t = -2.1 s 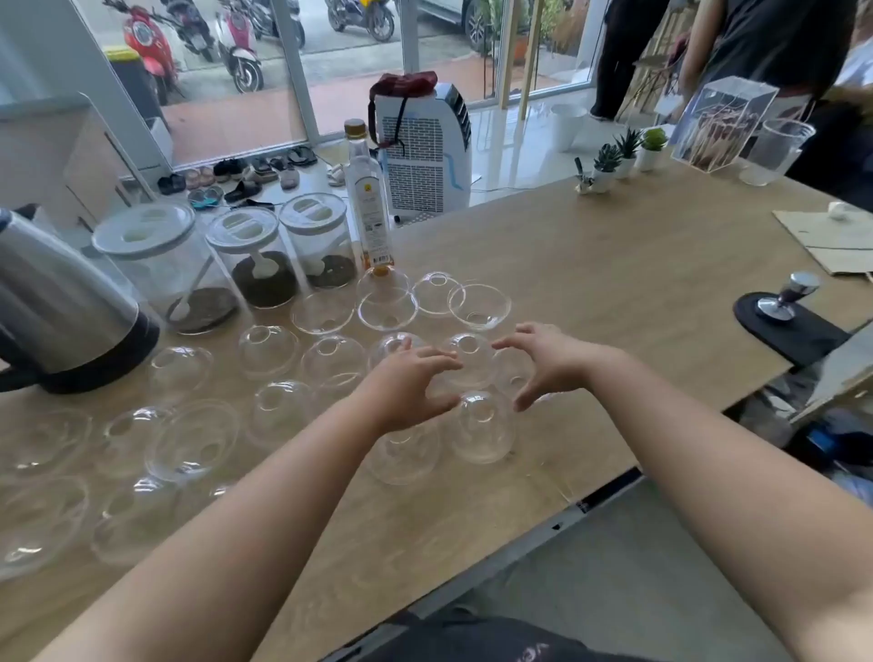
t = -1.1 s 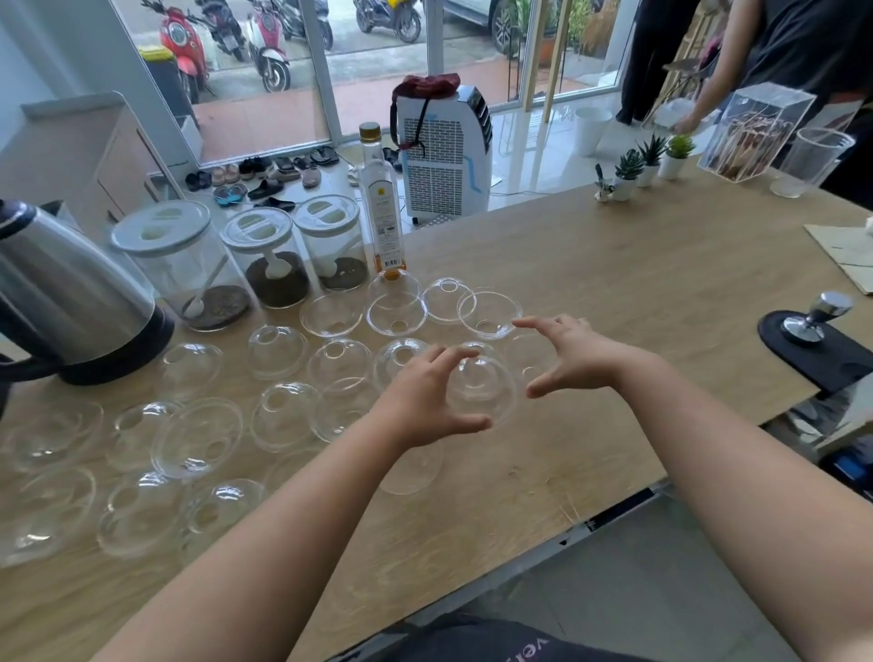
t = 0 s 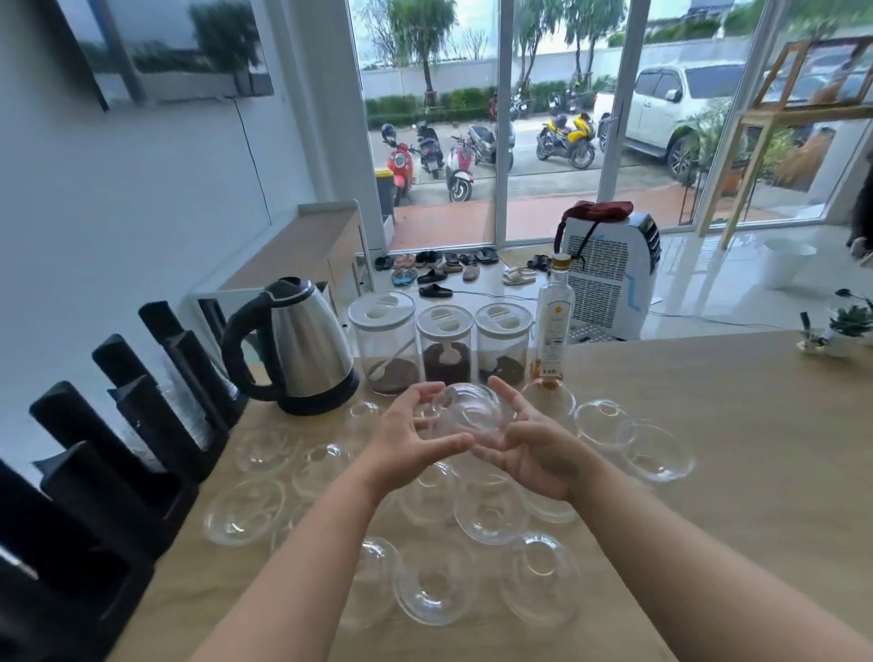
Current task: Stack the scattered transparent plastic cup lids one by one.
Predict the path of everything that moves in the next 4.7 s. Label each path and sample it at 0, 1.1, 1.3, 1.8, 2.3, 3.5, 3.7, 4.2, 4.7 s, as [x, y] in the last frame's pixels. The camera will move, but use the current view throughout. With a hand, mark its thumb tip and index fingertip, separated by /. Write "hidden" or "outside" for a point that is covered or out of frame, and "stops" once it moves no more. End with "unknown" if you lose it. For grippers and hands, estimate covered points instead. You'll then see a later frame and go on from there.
clear plastic dome lid: [465, 414] [458, 435] [442, 435] [424, 450] [433, 471] [429, 489] [429, 489] hidden hidden
clear plastic dome lid: [473, 416] [458, 438] [442, 438] [424, 453] [433, 474] [430, 491] [430, 491] hidden hidden
clear plastic dome lid: [491, 508] [491, 508] [491, 508] [491, 508] [491, 508] [491, 496] [465, 460] [432, 478] [428, 485]
left hand: [476, 440]/[449, 383] [449, 442]/[433, 417] [434, 440]/[416, 416] [415, 470]/[397, 432] [430, 497]/[414, 443] [422, 494]/[416, 450] [444, 507]/[428, 446] [428, 476]/[406, 453] [391, 496]/[373, 458]
right hand: [492, 446]/[486, 375] [472, 446]/[475, 408] [456, 434]/[461, 409] [432, 454]/[436, 424] [448, 468]/[454, 440] [488, 480]/[494, 483] [481, 443]/[479, 451] [467, 461]/[460, 463] [488, 439]/[488, 422]

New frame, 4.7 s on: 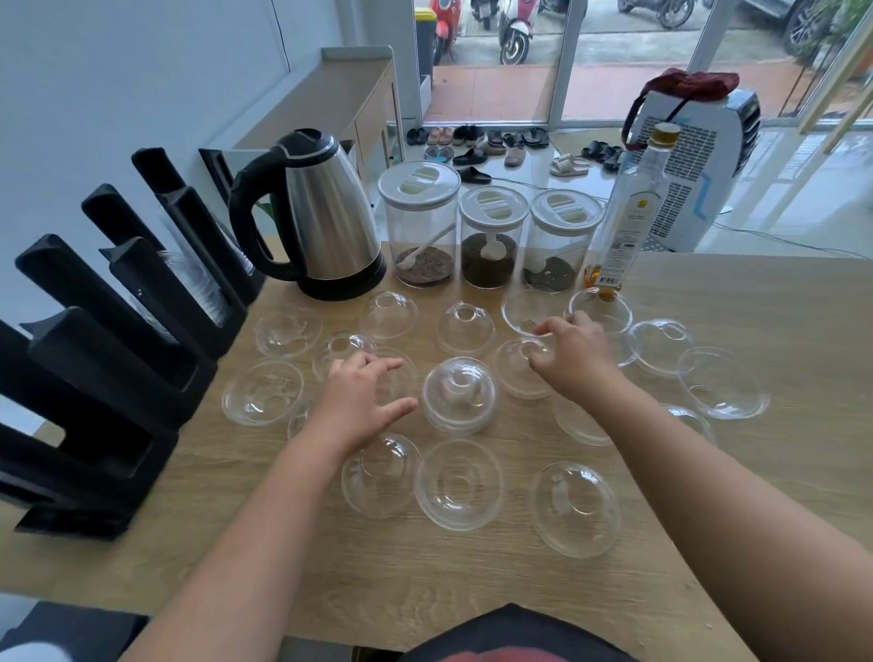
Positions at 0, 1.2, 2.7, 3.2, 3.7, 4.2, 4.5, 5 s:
clear plastic dome lid: [525, 367] [454, 384] [456, 378] [453, 383] hidden hidden hidden hidden
clear plastic dome lid: [387, 382] [378, 331] [421, 323] [441, 344] [455, 376] stops
left hand: [417, 397]/[400, 355] [345, 345]/[336, 331] [397, 336]/[403, 331] [409, 355]/[410, 339] [426, 357]/[410, 345] [452, 359]/[435, 341] [449, 356]/[439, 333] [440, 354]/[432, 339]
right hand: [530, 350]/[532, 331] [450, 404]/[463, 379] [454, 403]/[458, 334] [445, 405]/[484, 312] [452, 403]/[463, 334] [458, 412]/[461, 338] stops

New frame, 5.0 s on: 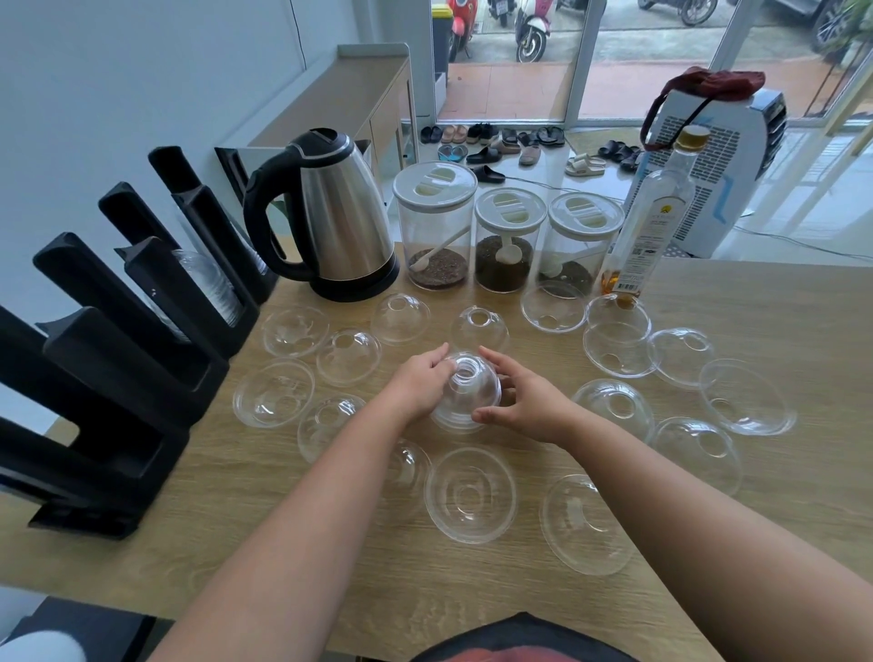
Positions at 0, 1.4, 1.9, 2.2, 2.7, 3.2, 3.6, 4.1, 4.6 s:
clear plastic dome lid: [480, 329] [475, 280] [465, 367] [467, 375] [470, 378] [474, 373] [470, 376] [474, 386] [470, 389]
clear plastic dome lid: [554, 308] [562, 293] [546, 292] [529, 317] [504, 337] [518, 328] [520, 328] [518, 334] [492, 344]
left hand: [452, 360]/[445, 343] [476, 307]/[466, 297] [477, 385]/[459, 365] [489, 390]/[469, 339] [493, 391]/[476, 340] [499, 382]/[478, 329] [494, 382]/[472, 332] [496, 401]/[474, 348] [496, 421]/[460, 334]
right hand: [472, 420]/[478, 348] [565, 310]/[558, 305] [573, 312]/[582, 279] [555, 338]/[564, 305] [530, 363]/[527, 335] [545, 356]/[543, 329] [546, 356]/[546, 328] [543, 361]/[541, 333] [522, 370]/[517, 342]

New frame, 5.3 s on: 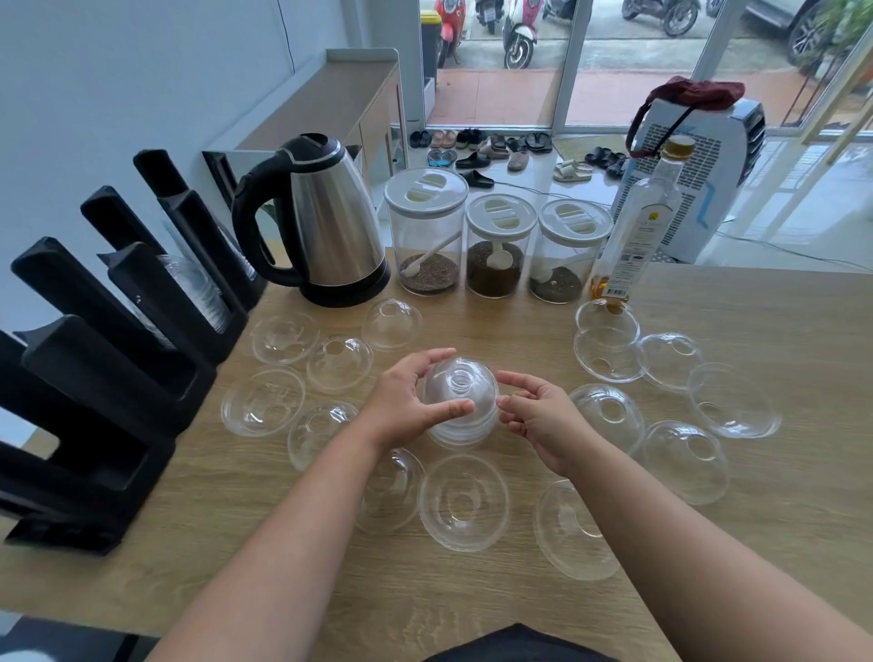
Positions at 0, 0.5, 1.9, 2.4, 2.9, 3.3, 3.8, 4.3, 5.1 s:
clear plastic dome lid: [464, 502] [464, 502] [452, 485] [408, 396] [456, 384] [456, 397] [457, 403] hidden hidden
clear plastic dome lid: [387, 489] [387, 489] [387, 489] [387, 489] [387, 489] [385, 488] [417, 408] [464, 396] [459, 403]
clear plastic dome lid: [606, 418] [606, 418] [606, 418] [606, 418] [606, 418] [606, 418] [606, 418] [580, 440] [481, 361]
left hand: [475, 408]/[456, 352] [474, 401]/[452, 339] [452, 531]/[451, 519] [379, 379]/[365, 353] [418, 377]/[408, 363] [420, 527]/[403, 433] [452, 457]/[417, 366] [491, 424]/[468, 347] [482, 431]/[438, 329]
right hand: [494, 403]/[491, 379] [549, 377]/[547, 356] [443, 425]/[447, 334] [445, 418]/[457, 319] [445, 408]/[464, 330] [449, 424]/[462, 348] [559, 424]/[569, 365] [561, 458]/[568, 397] [468, 389]/[482, 318]

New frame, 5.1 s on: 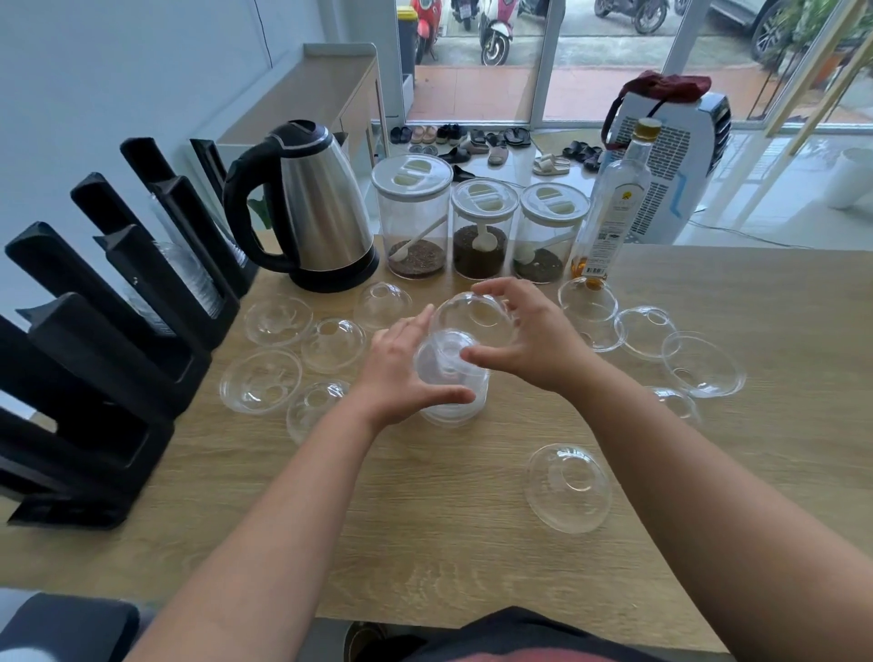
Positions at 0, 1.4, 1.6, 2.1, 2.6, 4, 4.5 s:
clear plastic dome lid: [472, 328] [450, 363] [450, 363] hidden hidden hidden hidden
clear plastic dome lid: [319, 412] [350, 409] [359, 384] [448, 339] [453, 357] hidden hidden
clear plastic dome lid: [592, 325] [592, 325] [589, 326] [542, 293] [490, 295] [451, 360] [451, 360]
clear plastic dome lid: [333, 345] [333, 345] [333, 345] [333, 345] [333, 345] [348, 350] [363, 363]
left hand: [474, 394]/[430, 303] [366, 441]/[360, 370] [379, 414]/[357, 352] [472, 363]/[443, 302] [479, 380]/[450, 320] [364, 366]/[350, 334] [383, 379]/[354, 325]
right hand: [461, 354]/[472, 289] [599, 369]/[549, 304] [576, 360]/[549, 299] [535, 300]/[561, 284] [491, 312]/[497, 277] [581, 316]/[601, 288] [573, 322]/[595, 291]

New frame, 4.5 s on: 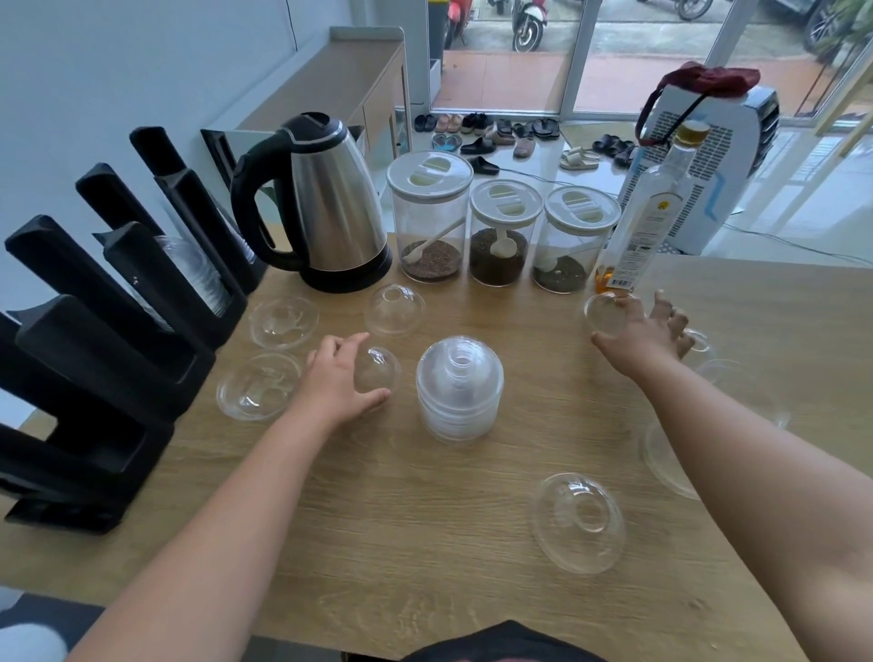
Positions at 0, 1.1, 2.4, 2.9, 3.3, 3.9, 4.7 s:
clear plastic dome lid: [368, 371] [467, 376] hidden hidden hidden hidden hidden
clear plastic dome lid: [614, 314] [514, 310] [461, 376] [461, 376] [461, 376] [461, 376] hidden
clear plastic dome lid: [258, 386] [258, 386] [259, 384] [260, 375] [297, 386] [305, 388] [433, 343]
clear plastic dome lid: [394, 308] [394, 308] [394, 308] [387, 309] [400, 311] [429, 302] [456, 370]
left hand: [388, 390]/[361, 331] [485, 409]/[465, 332] [306, 404]/[266, 340] [276, 385]/[280, 369] [278, 397]/[257, 384] [337, 407]/[296, 355] [456, 376]/[437, 289]
right hand: [593, 338]/[619, 306] [508, 346]/[555, 257] [414, 306]/[414, 256] [385, 321]/[370, 277] [404, 330]/[381, 288] [430, 331]/[419, 263] [445, 404]/[474, 311]

